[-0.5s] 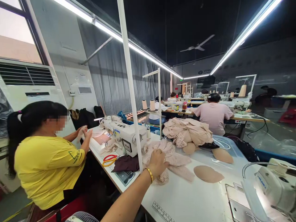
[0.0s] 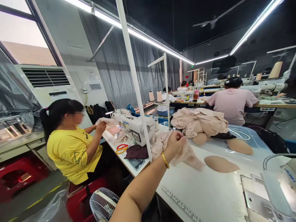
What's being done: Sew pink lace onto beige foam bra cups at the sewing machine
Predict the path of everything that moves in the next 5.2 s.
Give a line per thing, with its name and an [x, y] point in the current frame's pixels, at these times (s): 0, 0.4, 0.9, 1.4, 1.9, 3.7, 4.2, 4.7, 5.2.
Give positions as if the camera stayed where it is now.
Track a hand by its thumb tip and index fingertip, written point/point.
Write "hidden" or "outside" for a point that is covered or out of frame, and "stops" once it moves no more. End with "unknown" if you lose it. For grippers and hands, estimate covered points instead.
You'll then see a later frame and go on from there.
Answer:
dark metal scissors: hidden hidden [245, 210] outside outside stops
pink lace piece: [178, 151] [215, 194] outside [233, 204] [225, 205] hidden hidden hidden [230, 212]
stack of beige foam cups: [200, 139] [200, 139] [200, 139] [200, 139] [200, 139] [199, 133] [201, 144] [196, 149] [192, 147]
left hand: [184, 137]/[184, 137] [230, 189]/[223, 172] outside/[248, 200] [192, 160]/[193, 155] outside/[221, 219] [208, 133]/[204, 129] [202, 145]/[199, 140] [197, 151]/[195, 147] [216, 164]/[215, 167]

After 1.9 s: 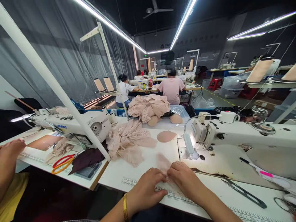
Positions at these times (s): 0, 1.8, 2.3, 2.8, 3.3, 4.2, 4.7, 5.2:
pink lace piece: [167, 171] hidden hidden hidden [171, 174] [175, 148] [170, 150] [171, 150]
stack of beige foam cups: [153, 121] [152, 119] [154, 129] [151, 134] [148, 134] stops
left hand: [165, 194]/[166, 183] [158, 118]/[155, 116] [154, 129]/[152, 126] [150, 136]/[149, 133] [162, 142]/[162, 145] [167, 152]/[167, 154] [181, 163]/[180, 165] [186, 163]/[182, 163]

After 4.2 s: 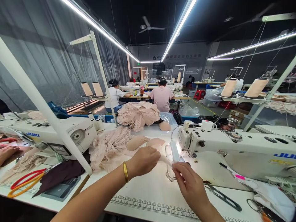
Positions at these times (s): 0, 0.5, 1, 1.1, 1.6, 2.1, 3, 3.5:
pink lace piece: [163, 158] [158, 160] [159, 160] [159, 160] [159, 160] [158, 159] [176, 170] [174, 171]
left hand: [155, 162]/[155, 164] [169, 173]/[167, 175] [173, 172]/[170, 173] [174, 172]/[170, 173] [175, 173]/[172, 175] [175, 172]/[173, 173] [174, 163]/[172, 165] [168, 169]/[172, 168]
right hand: [176, 171]/[172, 170] [183, 171]/[175, 172] [188, 174]/[179, 175] [188, 174]/[180, 176] [186, 174]/[182, 178] [186, 171]/[179, 171] [187, 167]/[184, 171] [179, 167]/[177, 165]

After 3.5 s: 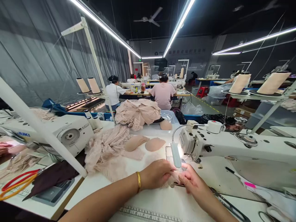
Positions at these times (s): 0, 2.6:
pink lace piece: [175, 176] [177, 196]
left hand: [168, 174]/[173, 172] [174, 217]/[180, 206]

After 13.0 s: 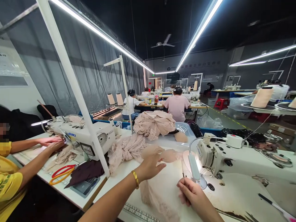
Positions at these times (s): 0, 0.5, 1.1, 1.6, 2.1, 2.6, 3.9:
pink lace piece: [156, 200] [156, 200] [156, 200] [178, 173] [176, 169] [174, 170] [194, 189]
thin beige oval cup piece: hidden [172, 156] [168, 197] [183, 177] [193, 184] [195, 187] [196, 188]
left hand: [165, 165]/[165, 161] [170, 152]/[169, 153] [168, 190]/[168, 185] [172, 180]/[173, 183] [189, 189]/[187, 190] [190, 188]/[191, 189] [194, 180]/[191, 178]
right hand: [178, 180]/[180, 190] [180, 177]/[181, 187] [179, 184]/[181, 190] [197, 194]/[189, 189] [206, 191]/[196, 188] [209, 192]/[201, 192] [208, 189]/[204, 193]

